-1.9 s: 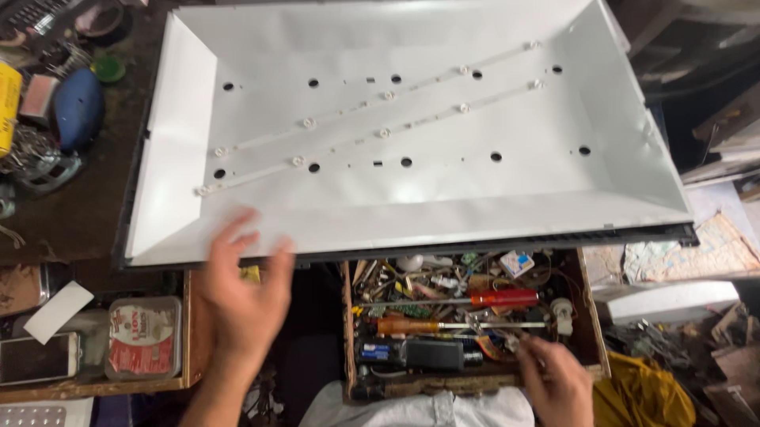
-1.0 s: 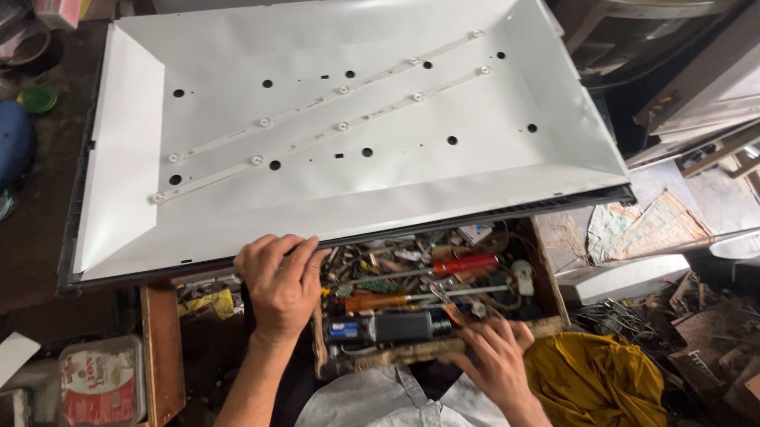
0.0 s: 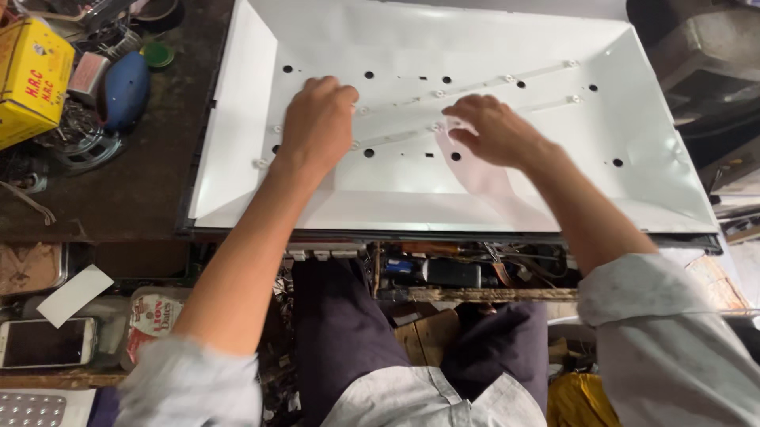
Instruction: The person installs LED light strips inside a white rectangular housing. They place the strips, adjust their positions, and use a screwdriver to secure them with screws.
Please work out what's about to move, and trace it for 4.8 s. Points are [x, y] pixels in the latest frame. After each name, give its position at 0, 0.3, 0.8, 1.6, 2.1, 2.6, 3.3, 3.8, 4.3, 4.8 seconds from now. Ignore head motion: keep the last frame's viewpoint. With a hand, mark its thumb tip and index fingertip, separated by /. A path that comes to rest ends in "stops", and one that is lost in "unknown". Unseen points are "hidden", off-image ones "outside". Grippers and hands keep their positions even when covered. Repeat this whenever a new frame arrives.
white LED strip: [438, 94] [443, 85] [440, 84] [440, 136] [447, 133] [455, 109] [429, 42] [442, 67] [410, 127] [411, 125]
white LED strip: [436, 127] [439, 136] [448, 147] [475, 171] [458, 147] [463, 112] [430, 46] [451, 68] [418, 146] [415, 146]
left hand: [353, 110]/[354, 107] [380, 108]/[373, 103] [365, 110]/[355, 105] [353, 151]/[352, 141] [375, 157]/[362, 141] [371, 123]/[360, 125] [329, 90]/[321, 97] [318, 116]/[311, 113] [334, 158]/[330, 134] [394, 232]/[383, 224]
right hand: [451, 135]/[444, 119] [450, 143]/[444, 132] [458, 152]/[458, 143] [484, 179]/[472, 166] [470, 156]/[464, 146] [508, 149]/[510, 147] [499, 151]/[499, 148] [592, 167]/[589, 168] outside [750, 370]/[751, 373]

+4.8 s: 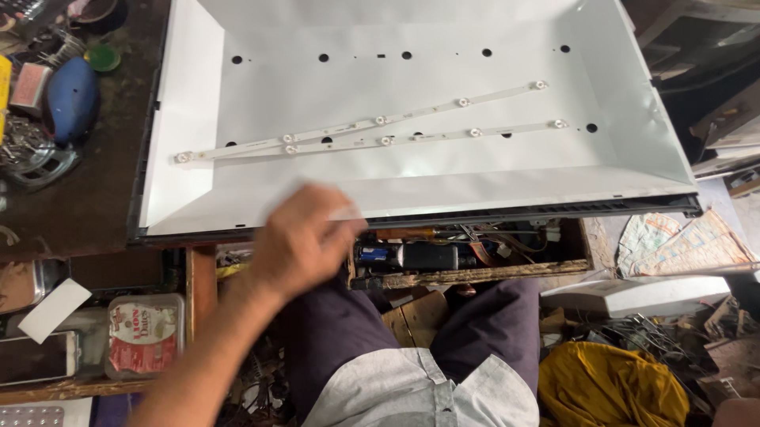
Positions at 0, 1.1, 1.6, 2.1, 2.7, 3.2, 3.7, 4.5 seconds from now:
left hand: [361, 225]/[349, 218] [404, 265]/[390, 276] [405, 266]/[393, 275] [402, 262]/[388, 276] [379, 265]/[371, 279] [117, 353]/[70, 398] [93, 384]/[112, 365] [27, 353]/[12, 341]
right hand: [726, 331]/[728, 333] [489, 53]/[488, 50] [480, 58]/[483, 57] [503, 57]/[505, 49] [657, 305]/[719, 299] [417, 288]/[507, 279] [425, 284]/[503, 276] [443, 285]/[505, 266]

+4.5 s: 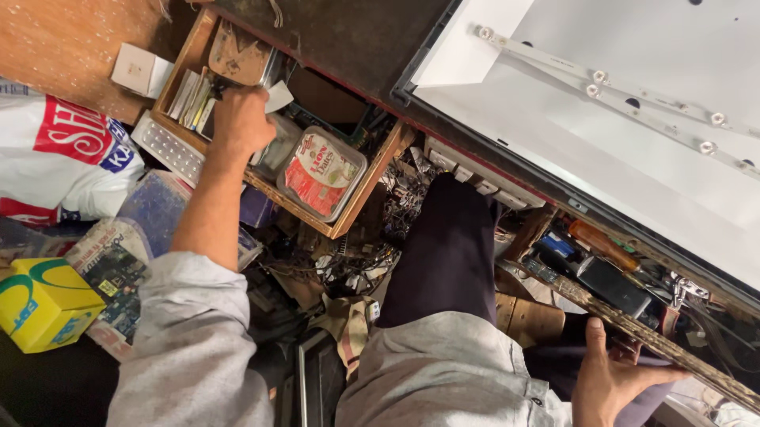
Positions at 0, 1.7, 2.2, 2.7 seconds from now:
right hand: [594, 332]/[683, 375] [601, 310]/[696, 348] [615, 308]/[706, 341] [608, 316]/[667, 317]

